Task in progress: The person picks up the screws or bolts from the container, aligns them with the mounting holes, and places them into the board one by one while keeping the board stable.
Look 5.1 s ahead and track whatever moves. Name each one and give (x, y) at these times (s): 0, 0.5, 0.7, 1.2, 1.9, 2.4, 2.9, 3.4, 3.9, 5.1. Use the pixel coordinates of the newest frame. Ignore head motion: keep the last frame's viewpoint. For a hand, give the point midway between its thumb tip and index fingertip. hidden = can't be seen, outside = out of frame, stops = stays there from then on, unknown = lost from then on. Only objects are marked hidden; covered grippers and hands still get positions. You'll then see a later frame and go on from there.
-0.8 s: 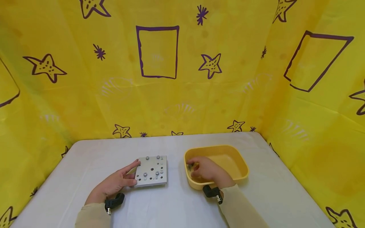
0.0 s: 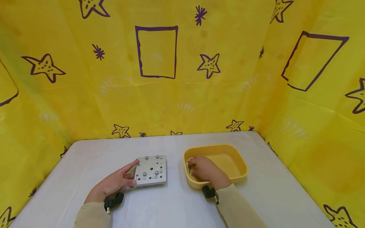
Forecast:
small silver screw: hidden hidden (190, 166) (196, 160) (211, 146) (191, 140) (171, 148) (162, 154) (161, 155) (162, 158)
right hand: (188, 172) (187, 172) (187, 173) (192, 162) (206, 147) (189, 138) (168, 147) (158, 153) (158, 155) (186, 171)

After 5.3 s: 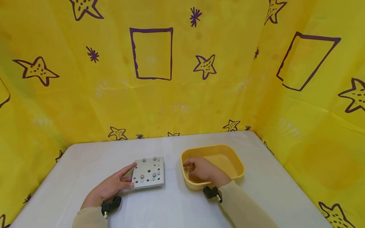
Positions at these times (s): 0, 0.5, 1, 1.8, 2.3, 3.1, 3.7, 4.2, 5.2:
thin silver screw: hidden (187, 171) (187, 169) (196, 160) (192, 154) (168, 149) (158, 159) (156, 162) (155, 166)
right hand: (184, 173) (184, 176) (185, 176) (190, 164) (188, 156) (163, 150) (155, 156) stops

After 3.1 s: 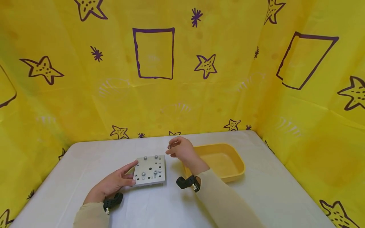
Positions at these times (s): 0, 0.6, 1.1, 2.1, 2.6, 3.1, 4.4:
thin silver screw: (169, 146) (159, 157) (157, 159) (156, 164) stops
right hand: (165, 148) (156, 154) (155, 157) (157, 156) (194, 154) (190, 167) (194, 172)

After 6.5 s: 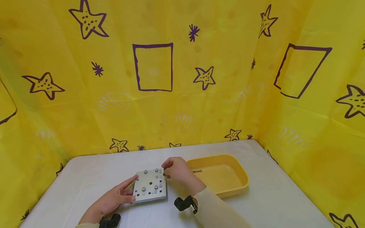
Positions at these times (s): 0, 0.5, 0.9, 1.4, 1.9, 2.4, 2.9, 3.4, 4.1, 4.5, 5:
black bolt: (164, 171) (161, 175) (160, 177) stops
right hand: (160, 171) (158, 176) (157, 178) (157, 180) (158, 180) (190, 167) (205, 170) (210, 168) (197, 171) (198, 173) (199, 176)

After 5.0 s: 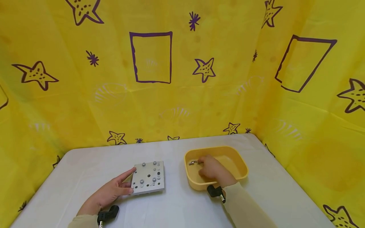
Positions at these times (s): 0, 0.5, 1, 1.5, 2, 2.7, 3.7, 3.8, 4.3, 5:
long silver bolt: (200, 163) (201, 164) (202, 163) (202, 161) (188, 157) (162, 170) (158, 180) stops
right hand: (197, 170) (199, 170) (201, 170) (199, 163) (186, 157) (158, 170) (155, 182) stops

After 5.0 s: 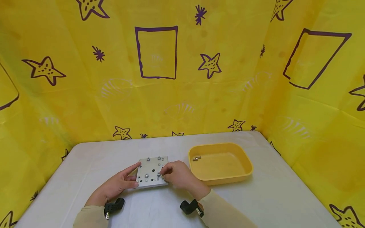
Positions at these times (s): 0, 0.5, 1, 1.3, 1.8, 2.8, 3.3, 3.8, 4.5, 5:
short silver screw: (198, 158) (198, 158) (198, 158) (198, 158) (203, 160) (201, 162) (201, 162) (197, 155) (157, 172) (154, 176)
right hand: (159, 179) (165, 165) (196, 158) (197, 163) (202, 164) (199, 165) (199, 167) (194, 159) (153, 175) (150, 177)

